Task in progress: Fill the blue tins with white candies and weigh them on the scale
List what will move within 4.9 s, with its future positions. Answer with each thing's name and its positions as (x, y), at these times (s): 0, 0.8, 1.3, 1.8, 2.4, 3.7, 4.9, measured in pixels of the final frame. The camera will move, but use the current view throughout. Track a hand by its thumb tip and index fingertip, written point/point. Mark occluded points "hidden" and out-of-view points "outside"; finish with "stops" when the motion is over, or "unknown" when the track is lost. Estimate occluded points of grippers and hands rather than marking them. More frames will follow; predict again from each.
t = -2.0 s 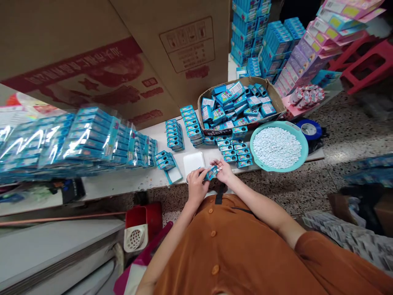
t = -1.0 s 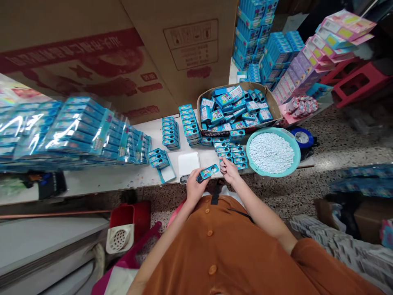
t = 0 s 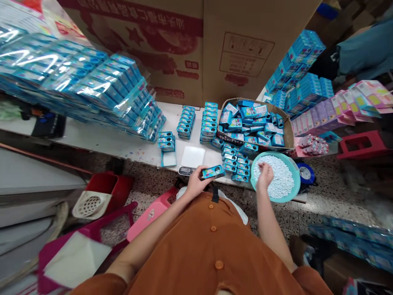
blue candy tin: (212, 172) (190, 155) (190, 155) (190, 155) (190, 155) (164, 146) (168, 149)
left hand: (213, 178)/(209, 170) (191, 159)/(188, 153) (176, 171)/(169, 161) (171, 174)/(164, 166) (178, 167)/(174, 160) (162, 155)/(168, 149) (217, 153)/(219, 144)
right hand: (268, 164)/(263, 163) (267, 187)/(267, 186) (263, 184)/(263, 183) (261, 180)/(261, 178) (263, 186)/(264, 184) (234, 173)/(236, 172) (263, 180)/(264, 179)

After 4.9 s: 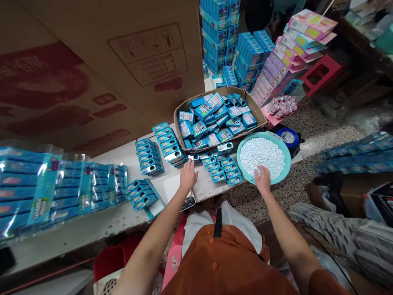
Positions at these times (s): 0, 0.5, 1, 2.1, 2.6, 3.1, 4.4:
blue candy tin: (193, 157) (193, 160) (172, 189) stops
handful of white candies: hidden hidden hidden hidden hidden (266, 159) (174, 177)
left hand: (197, 172)/(194, 161) (196, 168)/(200, 167) (176, 192)/(173, 190) (180, 254)/(169, 251) (176, 248)/(167, 245) unknown
right hand: (256, 171)/(256, 168) (262, 188)/(261, 184) (251, 182)/(250, 178) (254, 165)/(256, 161) (252, 164)/(255, 163) (264, 154)/(262, 160) (174, 166)/(173, 173)

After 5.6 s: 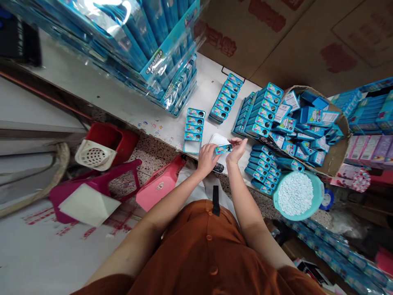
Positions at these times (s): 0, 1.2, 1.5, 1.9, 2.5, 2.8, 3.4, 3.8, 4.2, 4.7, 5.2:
left hand: (219, 154)/(219, 147) (201, 178)/(198, 170) (205, 182)/(203, 174) (210, 185)/(207, 176) (209, 184)/(207, 176) (205, 179)/(204, 171) (189, 172)/(187, 165) (188, 169)/(185, 162) (196, 166)/(193, 159) (216, 159)/(214, 149) (223, 157)/(223, 150)
right hand: (247, 140)/(234, 141) (294, 202)/(289, 198) (284, 196)/(285, 195) (287, 197)/(284, 194) (295, 198)/(291, 195) (264, 172)/(262, 170) (230, 148)/(229, 147) (237, 152)/(235, 150) (254, 169)/(251, 167) (264, 186)/(260, 183) (272, 198)/(267, 193)

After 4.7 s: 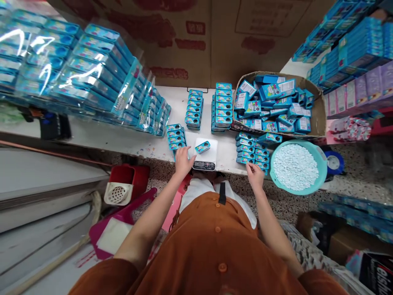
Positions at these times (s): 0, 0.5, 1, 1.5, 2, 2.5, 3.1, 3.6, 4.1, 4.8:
blue candy tin: (203, 147) (204, 149) (180, 158) (179, 152) stops
blue candy tin: (244, 161) (244, 161) (244, 161) (244, 161) (244, 161) (244, 161) (244, 167) (208, 152) (207, 149) (207, 148)
left hand: (195, 155)/(191, 148) (204, 152)/(202, 147) (176, 163)/(176, 156) (177, 156)/(175, 149) (199, 158)/(197, 148) (245, 165)/(248, 162) (239, 169)/(243, 166) (205, 157)/(208, 149) (204, 159)/(202, 145) (194, 183)/(192, 176)
right hand: (248, 165)/(246, 165) (259, 174)/(256, 172) (254, 171)/(251, 169) (253, 173)/(250, 172) (290, 175)/(292, 173) (283, 171)/(285, 171) (284, 171)/(287, 171) (283, 174)/(287, 173) (283, 180)/(287, 178) (281, 172)/(287, 171)

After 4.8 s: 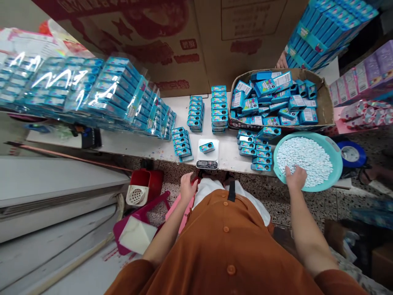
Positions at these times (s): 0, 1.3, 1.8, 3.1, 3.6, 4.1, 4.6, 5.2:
handful of white candies: hidden hidden (307, 165) (219, 139) (212, 139) (213, 138) (224, 143) (239, 150)
left hand: (196, 180)/(194, 173) (201, 180)/(200, 176) (202, 181)/(201, 178) (183, 186)/(184, 184) (180, 183)/(180, 182) (180, 182)/(181, 181) (182, 180)/(183, 179) (199, 155)/(198, 148)

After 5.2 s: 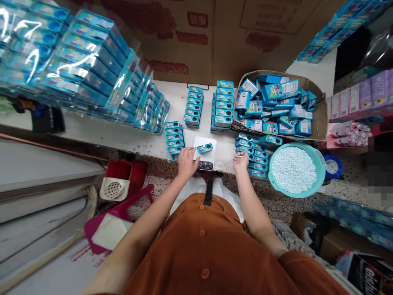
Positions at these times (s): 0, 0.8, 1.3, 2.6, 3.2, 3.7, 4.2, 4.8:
handful of white candies: (239, 156) (220, 143) (211, 144) (280, 174) hidden hidden hidden hidden
left hand: (199, 158)/(197, 149) (196, 163)/(195, 154) (188, 171)/(187, 163) (208, 155)/(207, 146) (202, 159)/(200, 151) (210, 156)/(207, 149) (202, 165)/(201, 157) (186, 177)/(185, 169)
right hand: (247, 150)/(242, 155) (227, 136)/(221, 140) (222, 136)/(212, 140) (278, 173)/(281, 172) (276, 175)/(279, 173) (279, 175)/(278, 173) (288, 170)/(287, 169) (213, 143)/(213, 143)

